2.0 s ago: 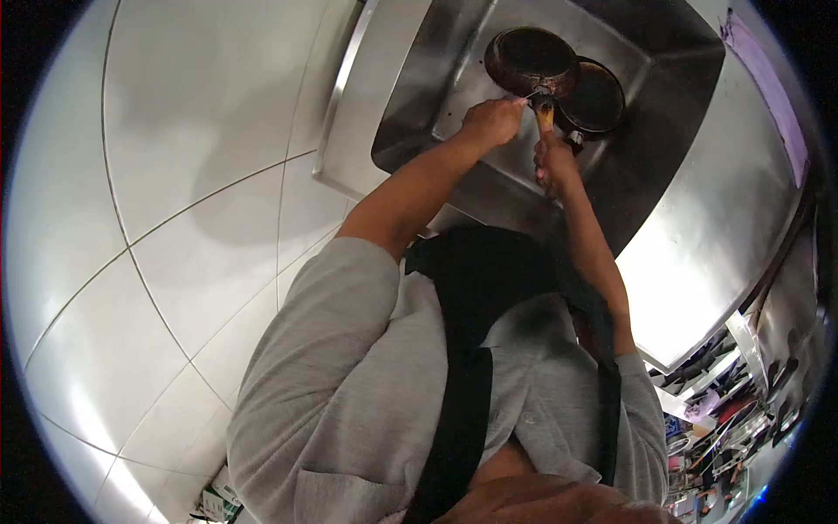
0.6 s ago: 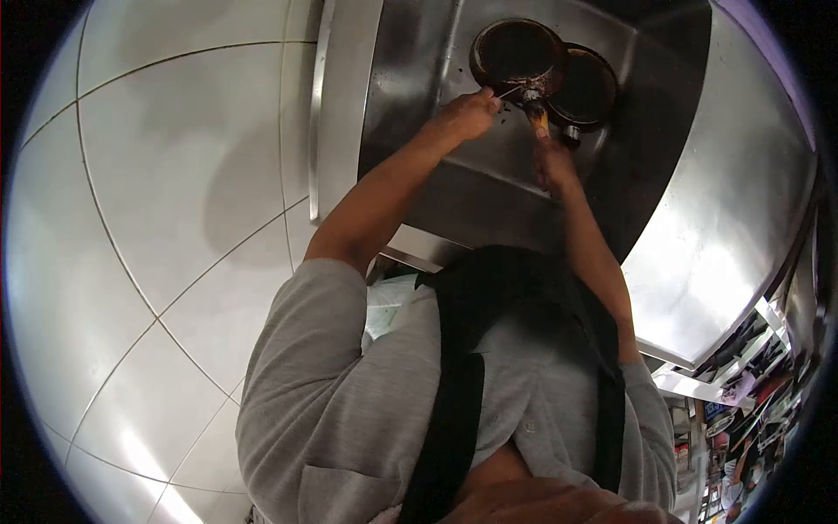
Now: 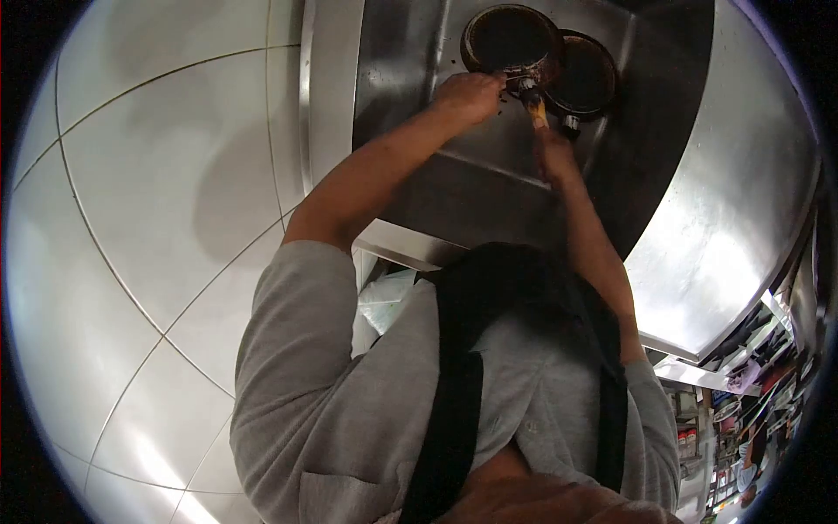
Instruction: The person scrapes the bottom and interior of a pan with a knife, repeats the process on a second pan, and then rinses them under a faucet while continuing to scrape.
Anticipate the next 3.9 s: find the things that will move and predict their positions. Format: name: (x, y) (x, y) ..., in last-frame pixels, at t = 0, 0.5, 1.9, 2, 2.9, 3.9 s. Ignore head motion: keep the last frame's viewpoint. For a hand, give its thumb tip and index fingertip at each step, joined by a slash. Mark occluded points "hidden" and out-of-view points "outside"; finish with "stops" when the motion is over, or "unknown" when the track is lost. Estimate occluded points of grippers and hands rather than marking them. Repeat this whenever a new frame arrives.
scorched pan with wooden handle: (511, 45) (513, 39) (541, 80) (538, 79) stops
small steel knife: (515, 76) hidden (525, 131) (540, 129) (538, 129) (529, 108)
left hand: (501, 95)/(496, 95) (528, 93)/(523, 94) (512, 136)/(503, 137) (529, 134)/(519, 134) (522, 135)/(518, 129) (513, 113)/(504, 118)
right hand: (537, 119)/(538, 144) (533, 120)/(539, 134) (530, 160)/(545, 180) (530, 159)/(545, 177) (533, 160)/(549, 178) (535, 163)/(549, 169)

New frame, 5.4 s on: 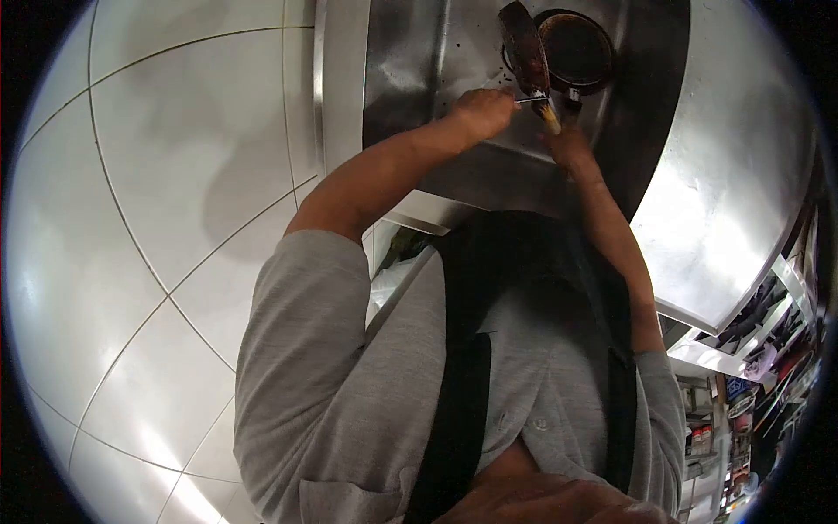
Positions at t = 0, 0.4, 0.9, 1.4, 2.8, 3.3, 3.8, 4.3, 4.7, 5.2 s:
scorched pan with wooden handle: (524, 48) (525, 47) (524, 48) (524, 48) (523, 48) (534, 46) (534, 46) (537, 46) (533, 45) (499, 5)
small steel knife: (524, 100) (517, 87) (525, 97) (519, 93) (523, 96) (533, 90) (533, 97) (547, 103) (530, 78) (487, 25)
left hand: (516, 106)/(503, 101) (505, 91)/(502, 88) (496, 112)/(518, 97) (494, 109)/(516, 93) (502, 106)/(518, 95) (514, 104)/(522, 92) (519, 106)/(518, 101) (522, 111)/(530, 103) (514, 90)/(514, 80) (482, 41)/(489, 41)
right hand: (539, 134)/(558, 132) (538, 135)/(554, 137) (538, 136)/(556, 131) (539, 133)/(555, 132) (540, 134)/(556, 143) (536, 128)/(554, 142) (537, 130)/(554, 142) (539, 130)/(555, 143) (533, 120)/(546, 136) (508, 86)/(522, 91)

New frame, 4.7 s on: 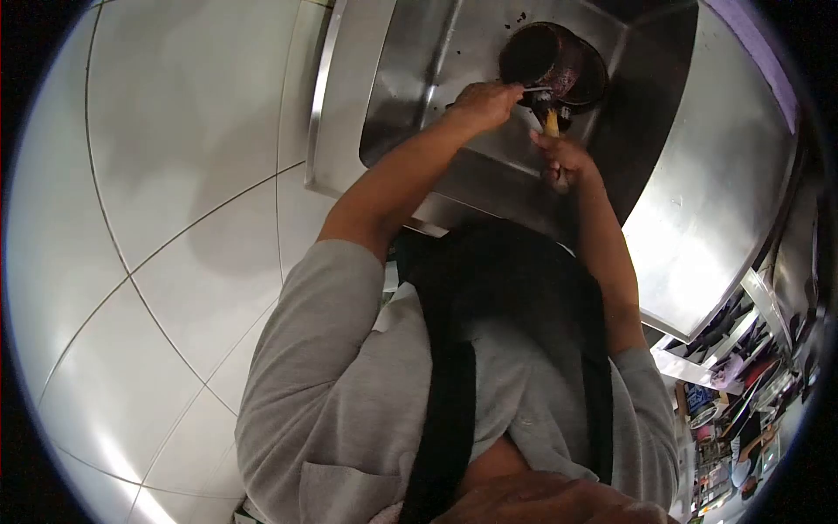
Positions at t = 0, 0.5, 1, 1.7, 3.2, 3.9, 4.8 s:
scorched pan with wooden handle: (541, 59) (510, 19) (505, 15) stops
scorched copper-brown pan with wooden handle: (591, 75) (591, 75) (591, 75) (591, 75) (572, 74) (570, 73) (560, 87)
small steel knife: (533, 89) (505, 32) (479, 2) outside outside (548, 72) (559, 72)
left hand: (517, 99)/(516, 90) (499, 47)/(502, 49) (477, 20)/(480, 20) outside outside (527, 72)/(524, 72) (541, 74)/(541, 68)
right hand: (531, 130)/(541, 146) (506, 96)/(517, 103) (557, 84)/(580, 81) outside (550, 130)/(571, 124) (568, 121)/(555, 145) (560, 167)/(568, 167)

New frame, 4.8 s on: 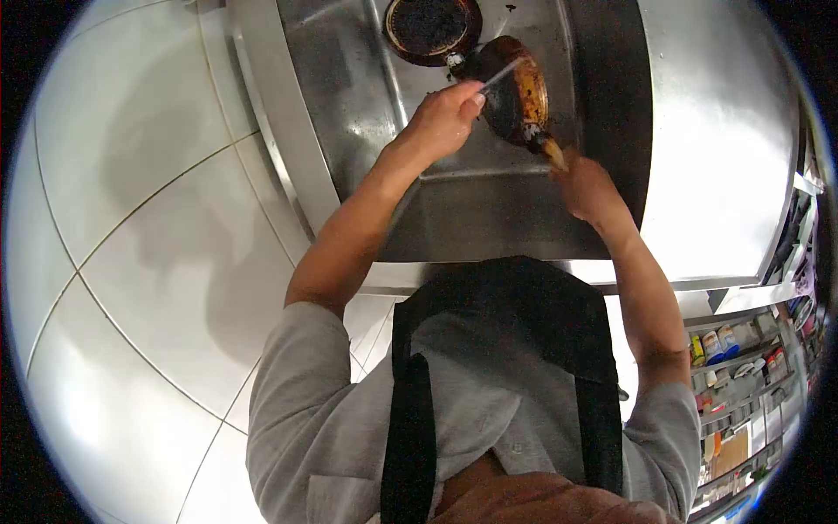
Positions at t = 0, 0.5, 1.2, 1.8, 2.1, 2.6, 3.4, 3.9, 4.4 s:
scorched copper-brown pan with wooden handle: (511, 89) (508, 97) (510, 100) (499, 114) (497, 115) (501, 119) (494, 124) (496, 135) (489, 110)
small steel knife: (499, 76) (488, 55) (483, 62) (479, 68) hidden hidden (462, 93) (451, 95) (468, 88)
left hand: (481, 92)/(480, 82) (477, 67)/(470, 66) (485, 81)/(482, 76) (465, 88)/(462, 88) (467, 98)/(464, 100) (464, 110)/(463, 107) (458, 122)/(456, 117) (446, 109)/(442, 114) (450, 110)/(447, 105)
right hand: (555, 171)/(565, 163) (561, 164)/(569, 158) (562, 166)/(570, 155) (504, 141)/(513, 131) (507, 135)/(511, 132) (509, 138)/(514, 137) (505, 138)/(508, 136) (464, 108)/(472, 107) (496, 118)/(495, 111)

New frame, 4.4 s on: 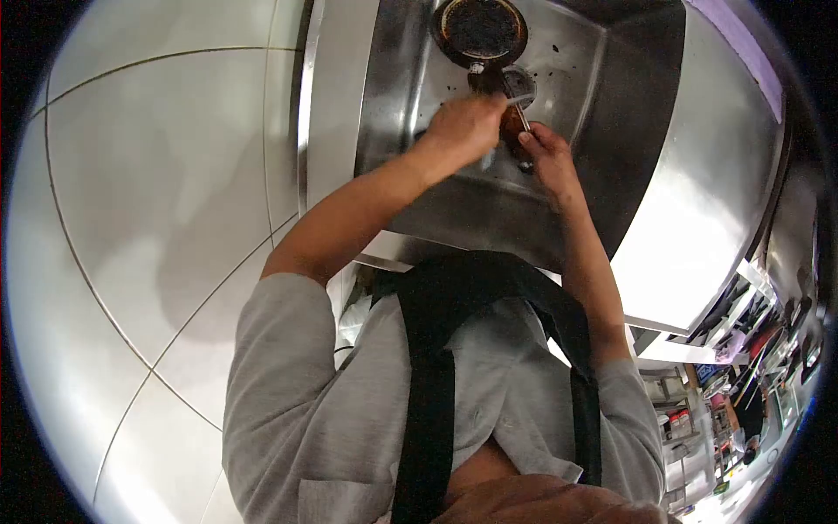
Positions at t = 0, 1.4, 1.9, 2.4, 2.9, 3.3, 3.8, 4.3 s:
scorched copper-brown pan with wooden handle: (512, 124) (504, 106) (539, 92) (533, 102) (539, 101) (540, 99) (552, 99) (531, 91)
small steel knife: (517, 100) (487, 69) (515, 94) (537, 59) (539, 67) (550, 85) (555, 112) (551, 92)
left hand: (495, 110)/(492, 105) (472, 80)/(470, 80) (505, 105)/(503, 108) (526, 57)/(518, 56) (521, 65)/(517, 65) (535, 82)/(529, 80) (545, 106)/(538, 101) (538, 94)/(532, 90)
right hand: (522, 134)/(519, 127) (509, 110)/(507, 105) (527, 155)/(536, 146) (536, 173)/(543, 172) (545, 175)/(553, 170) (543, 170)/(546, 157) (549, 171)/(555, 164) (537, 163)/(545, 156)

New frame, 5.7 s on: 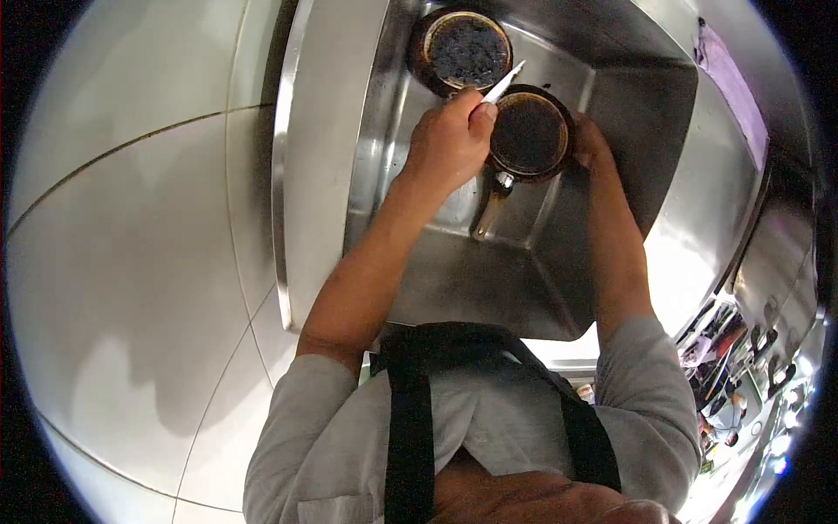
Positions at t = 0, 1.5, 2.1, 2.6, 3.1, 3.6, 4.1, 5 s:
scorched copper-brown pan with wooden handle: (529, 132) (524, 203) (526, 215) (543, 211) (552, 258) (572, 297) (567, 299) (553, 298)
small steel knife: (500, 86) (519, 156) (532, 188) (542, 195) (581, 149) (617, 209) (577, 238) (558, 237)
left hand: (489, 107)/(481, 109) (507, 177)/(499, 176) (510, 204)/(506, 203) (518, 217)/(510, 215) (565, 169)/(556, 169) (604, 222)/(593, 216) (549, 251)/(542, 244) (532, 258)/(527, 251)
right hand: (574, 102)/(555, 112) (548, 222)/(541, 220) (545, 229)/(539, 226) (553, 235)/(552, 234) (574, 313)/(576, 308) (593, 326)/(588, 320) (584, 323)/(575, 317) (571, 320)/(565, 320)

